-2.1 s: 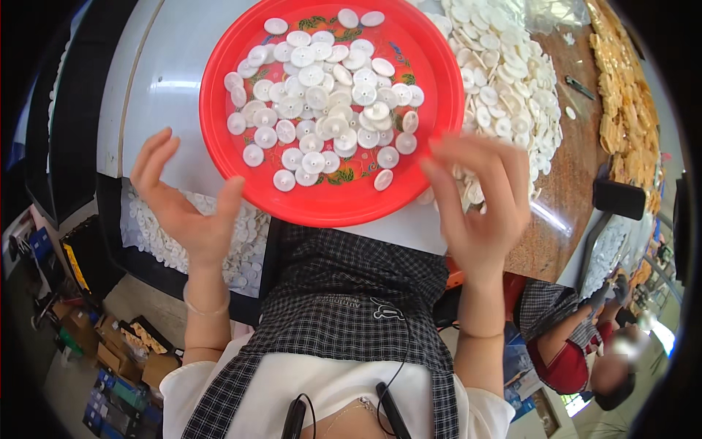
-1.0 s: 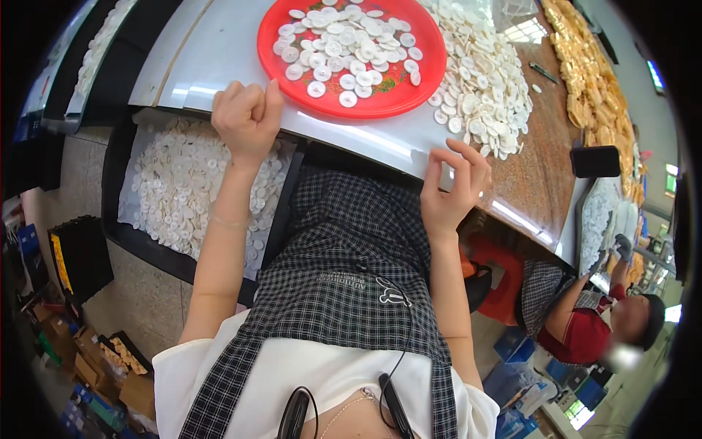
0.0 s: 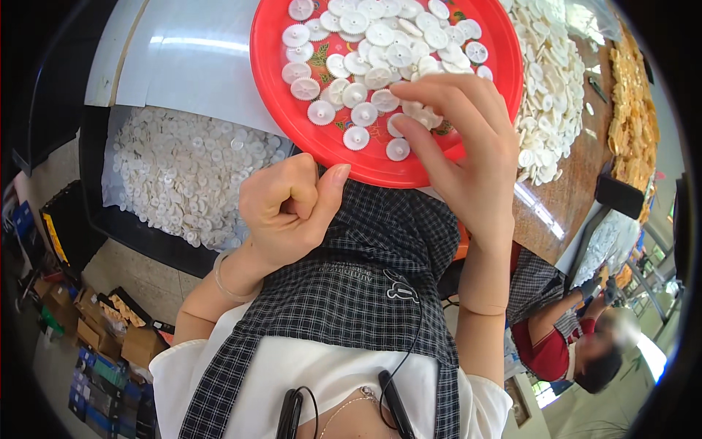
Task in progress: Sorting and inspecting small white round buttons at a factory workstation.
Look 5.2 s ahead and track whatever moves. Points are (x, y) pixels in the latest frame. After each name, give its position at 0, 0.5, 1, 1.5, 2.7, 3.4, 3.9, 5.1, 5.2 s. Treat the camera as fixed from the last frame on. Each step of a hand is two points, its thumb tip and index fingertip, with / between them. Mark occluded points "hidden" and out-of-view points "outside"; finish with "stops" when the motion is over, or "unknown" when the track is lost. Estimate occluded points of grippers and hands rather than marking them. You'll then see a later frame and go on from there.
white round button: hidden (397, 94) (401, 123) hidden (315, 5) hidden hidden hidden hidden
white round button: hidden hidden hidden hidden (467, 32) (404, 56) (387, 56) outside outside
left hand: (343, 170)/(300, 211) (368, 157)/(344, 167) (408, 149)/(402, 107) (354, 115)/(342, 109) outside (356, 24)/(391, 27) (340, 24)/(411, 38) outside outside
right hand: (417, 118)/(413, 98) (410, 103)/(414, 86) (427, 117)/(458, 109) (437, 88)/(451, 61) (470, 41)/(480, 23) (417, 83)/(439, 58) (413, 64)/(406, 41) (446, 34)/(447, 18) (438, 28)/(441, 7)

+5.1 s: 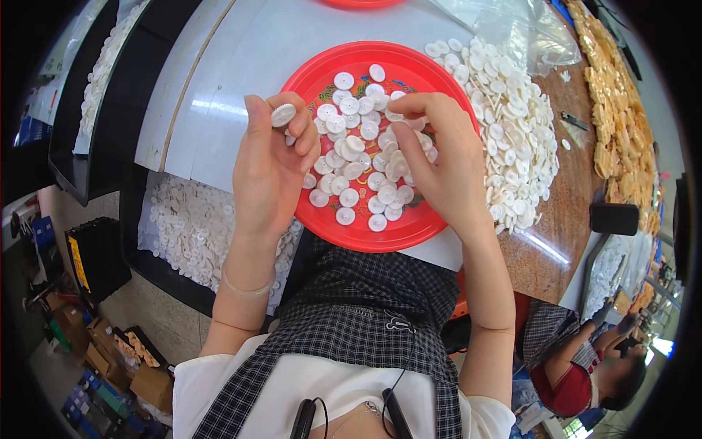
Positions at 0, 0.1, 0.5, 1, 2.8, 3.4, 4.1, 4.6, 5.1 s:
large red round tray: (375, 145) (375, 145) (379, 145) (298, 113) (313, 90) (449, 65) (501, 56) (502, 37) outside
batch of white buttons: (360, 148) (360, 148) (394, 145) (292, 112) (324, 83) (442, 69) (437, 75) (386, 98) (386, 98)
large pile of white buttons: (508, 126) (508, 126) (508, 126) (524, 144) (534, 186) stops
left hand: (240, 97)/(303, 106) (255, 98)/(312, 109) (364, 118)/(355, 119) (216, 80)/(225, 84) (320, 100)/(313, 91) (384, 198)/(316, 111) (431, 160)/(367, 69) (426, 157)/(372, 70) (391, 171)/(351, 110)
right hand: (406, 125)/(404, 113) (399, 121)/(399, 104) (477, 111)/(482, 94) (421, 159)/(432, 122) (450, 99)/(460, 86) (538, 85)/(538, 85) (574, 49)/(586, 54) (569, 42)/(588, 36) (590, 41)/(594, 45)

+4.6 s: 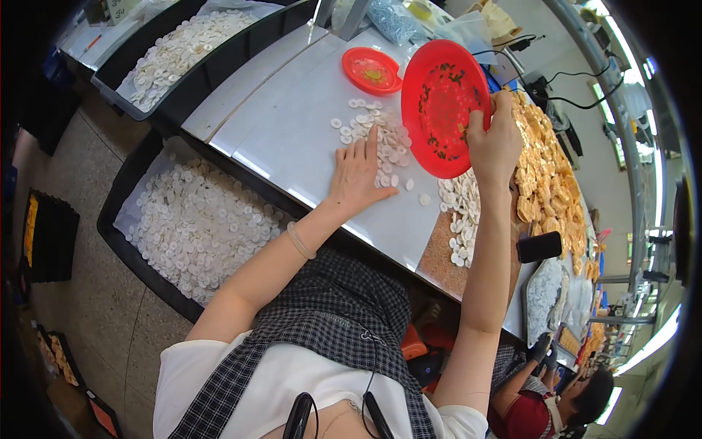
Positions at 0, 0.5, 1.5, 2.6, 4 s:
large red round tray: (445, 109) (442, 92) (269, 134) stops
white round button: hidden hidden (343, 251) (363, 253) hidden
white round button: hidden hidden (376, 183) hidden (393, 207)
left hand: (393, 192)/(373, 128) (376, 185)/(357, 146) (349, 256)/(363, 243) (353, 226)/(377, 244) (384, 195)/(391, 195)
right hand: (478, 110)/(488, 104) (493, 109)/(496, 110) (367, 192)/(378, 182) unknown

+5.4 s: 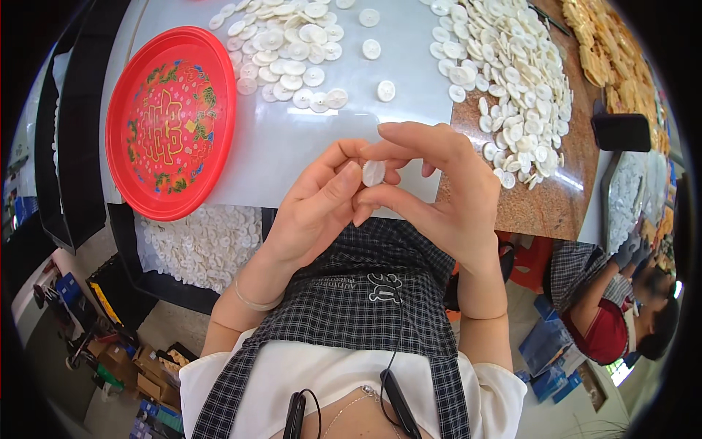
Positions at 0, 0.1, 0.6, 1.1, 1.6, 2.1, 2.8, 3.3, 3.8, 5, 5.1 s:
white round button: hidden hidden hidden (157, 170) (205, 167) (280, 167) (273, 167) (267, 172) (176, 172) (300, 154) (302, 156)
white round button: (373, 172) (370, 174) (361, 173) (273, 139) (190, 115) stops
white round button: (386, 91) (386, 91) (386, 91) (366, 104) (320, 148) (291, 137) (123, 140) stops
white round button: (337, 98) (337, 98) (337, 98) (337, 98) (337, 98) (333, 99) (327, 139) (316, 146) (188, 107) (168, 109) (168, 109)
white round button: (319, 102) (319, 102) (319, 102) (319, 102) (319, 102) (319, 102) (319, 102) (319, 102) (321, 113) (316, 143) (318, 163)
left hand: (348, 159)/(379, 150) (346, 157)/(382, 150) (324, 158)/(367, 150) (118, 165)/(130, 120) (282, 136)/(337, 138) (237, 137)/(297, 129) (327, 162)/(313, 117) (320, 171)/(308, 130) (223, 134)/(179, 104) (285, 150)/(289, 169) (288, 148)/(292, 167)
right hand: (368, 192)/(387, 130) (366, 195)/(386, 129) (406, 114)/(413, 82) (370, 119)/(377, 86) (317, 173)/(352, 83) (338, 139)/(371, 69) (336, 132)/(347, 99) (324, 114)/(325, 83) (325, 121)/(323, 89) (321, 154)/(311, 127) (319, 171)/(307, 136)

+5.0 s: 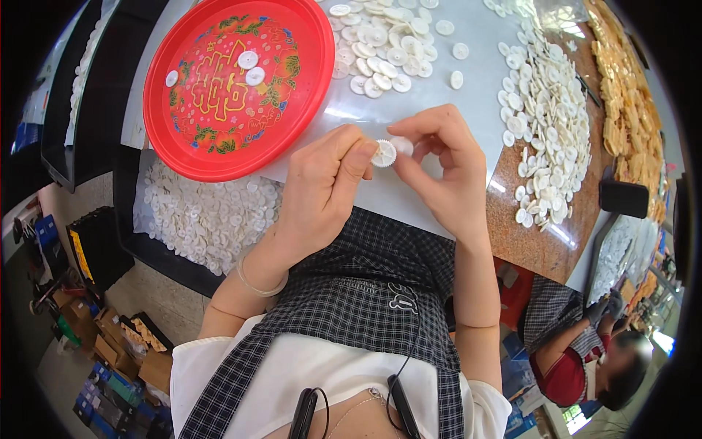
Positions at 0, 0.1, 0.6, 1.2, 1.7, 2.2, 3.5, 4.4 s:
white round button: (383, 153) (387, 155) (416, 161) (226, 76) (188, 103) stops
white round button: (400, 147) (403, 166) (428, 168) (422, 160) (404, 160) (297, 93) (180, 69) (180, 69)
white round button: (456, 79) (456, 79) (456, 79) (456, 79) (456, 79) (446, 128) (365, 139) (241, 64)
left hand: (373, 144)/(362, 163) (377, 143)/(366, 162) (395, 155)/(394, 175) (354, 151)/(335, 118) (405, 182)/(395, 141) (313, 112)/(282, 75) (368, 156)/(358, 115) (383, 160)/(372, 117)
right hand: (394, 158)/(396, 131) (392, 173)/(394, 138) (406, 181)/(414, 143) (405, 167)/(442, 134) (443, 119)/(458, 78) (445, 134)/(447, 117) (411, 131)/(417, 114) (406, 133)/(418, 122)

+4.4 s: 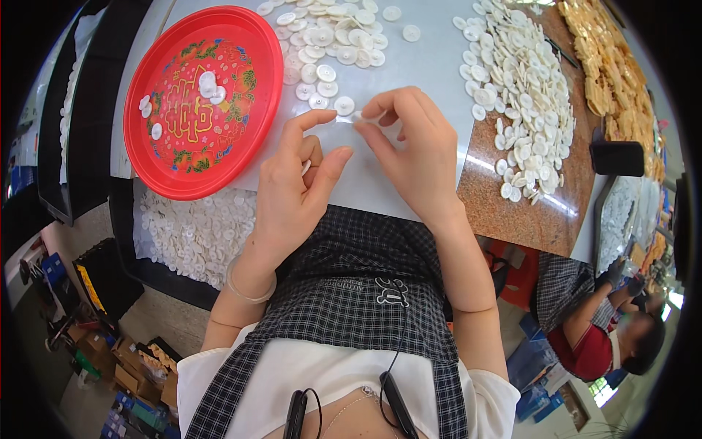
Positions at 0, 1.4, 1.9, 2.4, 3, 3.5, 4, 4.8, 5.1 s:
white round button: (370, 114) (183, 121) stops
white round button: (344, 105) (319, 152) (313, 158) (174, 80) stops
white round button: hidden hidden hidden (367, 126) (369, 148) (377, 155) (390, 149) (403, 156) (400, 153)
white round button: hidden hidden hidden (350, 119) (350, 119) (350, 119) (350, 119) (364, 151) (304, 118)
white round button: hidden hidden hidden (333, 105) (333, 105) (342, 113) (357, 122) stops
left hand: (346, 156)/(328, 116) (335, 174)/(326, 131) (335, 180)/(324, 133) (294, 135)/(276, 108) (354, 172)/(347, 135) (339, 125)/(327, 109) (344, 148)/(336, 126) (357, 157)/(352, 149) (301, 132)/(292, 127)
right hand: (366, 125)/(373, 112) (337, 155)/(336, 130) (330, 121)/(306, 98) (377, 145)/(383, 123) (377, 143)/(381, 128) (379, 165)/(390, 157) (379, 167)/(391, 153) (386, 175)/(438, 129) (383, 174)/(433, 124)

